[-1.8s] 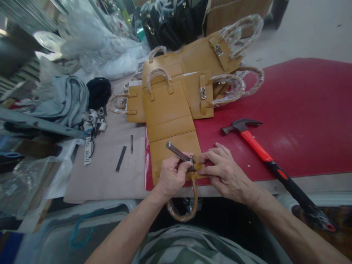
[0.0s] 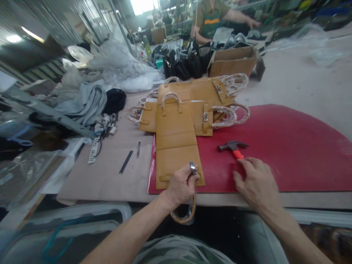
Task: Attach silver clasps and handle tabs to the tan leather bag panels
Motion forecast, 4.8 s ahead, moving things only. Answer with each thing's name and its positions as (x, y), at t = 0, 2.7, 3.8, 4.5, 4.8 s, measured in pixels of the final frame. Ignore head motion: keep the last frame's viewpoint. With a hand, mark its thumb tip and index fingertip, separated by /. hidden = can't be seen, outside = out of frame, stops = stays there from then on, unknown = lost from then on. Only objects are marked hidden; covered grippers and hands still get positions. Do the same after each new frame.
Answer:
silver two-pronged punch: (194, 169) hidden (135, 164) stops
right hand: (235, 170)/(235, 164) (203, 176)/(198, 168) (193, 175)/(192, 177) (193, 178)/(192, 183) (193, 182)/(191, 185)

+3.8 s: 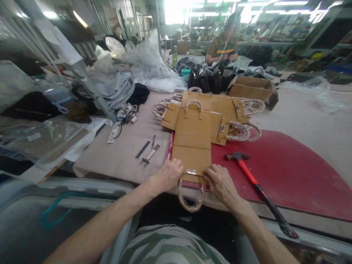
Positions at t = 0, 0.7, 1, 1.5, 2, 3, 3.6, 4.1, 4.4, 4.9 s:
flat black pronged chisel: (143, 150) (143, 150) (143, 150) (143, 150) (143, 150) (146, 146) (162, 151) (182, 171) (182, 173) (184, 173)
left hand: (177, 173)/(180, 174) (173, 173)/(177, 178) (174, 175)/(181, 176) (175, 177)/(181, 176) (173, 182)/(180, 175) (143, 152)/(140, 153) (166, 154)/(163, 151) (184, 173)/(185, 170) (184, 175)/(186, 171) (186, 175)/(188, 171)
right hand: (206, 175)/(204, 176) (206, 176)/(204, 181) (206, 180)/(203, 183) (206, 183)/(201, 171) (205, 185)/(200, 169) (203, 187)/(200, 173) (205, 186)/(200, 174) stops

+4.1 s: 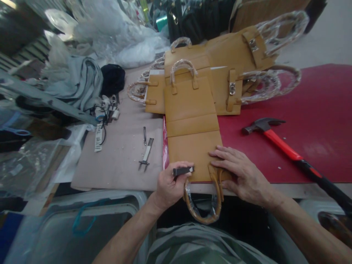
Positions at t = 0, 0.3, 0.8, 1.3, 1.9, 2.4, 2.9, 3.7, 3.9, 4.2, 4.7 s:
flat black pronged chisel: (183, 171) (184, 173) (187, 174) (174, 164) (172, 165) (177, 170) (176, 166) (184, 176) stops
left hand: (188, 171)/(188, 168) (189, 174)/(189, 170) (190, 174)/(192, 170) (179, 166)/(174, 162) (179, 164)/(174, 164) (182, 170)/(181, 167) (184, 167)/(182, 164) (192, 176)/(191, 172) stops

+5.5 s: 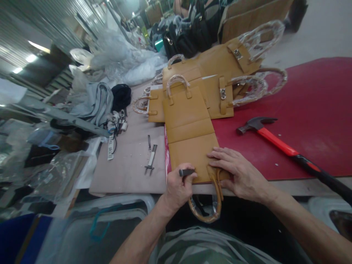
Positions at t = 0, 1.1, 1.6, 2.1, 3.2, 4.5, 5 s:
red and black claw hammer: (294, 155) (293, 172) hidden hidden (289, 157) stops
flat black pronged chisel: (187, 172) (191, 169) (192, 168) (192, 171) (190, 171) (181, 167) (186, 172)
left hand: (194, 173)/(194, 170) (193, 173)/(192, 175) (193, 173)/(195, 174) (193, 172)/(195, 171) (193, 174)/(195, 173) (187, 168)/(188, 164) (193, 172)/(193, 169)
right hand: (219, 178)/(209, 165) (275, 166)/(289, 178) unknown

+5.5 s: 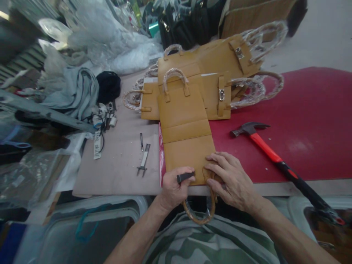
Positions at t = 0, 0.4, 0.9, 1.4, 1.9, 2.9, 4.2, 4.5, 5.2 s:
red and black claw hammer: (278, 161) (278, 161) (278, 161) (278, 161) (278, 161) (278, 161) (281, 174) (281, 180) (281, 201)
flat black pronged chisel: (185, 177) (187, 178) (189, 176) (192, 174) (190, 184) (192, 176) (190, 177) stops
right hand: (209, 179)/(205, 169) (209, 178)/(205, 169) (210, 178)/(205, 169) (210, 178)/(205, 169) (210, 179)/(206, 170) (210, 177)/(205, 168) (261, 166)/(268, 169) unknown

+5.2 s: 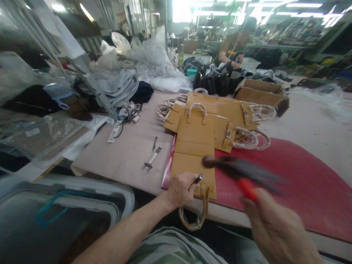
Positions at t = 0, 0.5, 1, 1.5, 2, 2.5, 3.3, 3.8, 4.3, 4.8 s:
red and black claw hammer: (259, 205) (252, 202) (255, 194) stops
flat black pronged chisel: (197, 179) (196, 180) (190, 170) (140, 152) (137, 154) stops
thin round metal punch: (155, 144) (155, 144) (155, 144) (155, 144) (155, 144) (155, 144) (154, 137) (189, 172) (190, 174) (193, 177)
left hand: (195, 185)/(199, 184) (195, 183)/(198, 183) (192, 175)/(191, 176) (137, 155)/(135, 156) (156, 160)/(152, 156) (150, 158)/(148, 158) (152, 141)/(150, 142) (196, 172)/(190, 172) (193, 173)/(192, 176) (193, 178)/(195, 181)
right hand: (243, 201)/(247, 210) (241, 187)/(246, 202) (203, 191)/(200, 178) (201, 194)/(201, 178) (200, 193)/(201, 174) (199, 192)/(201, 174) (198, 195)/(200, 175) (197, 195)/(200, 175) stops

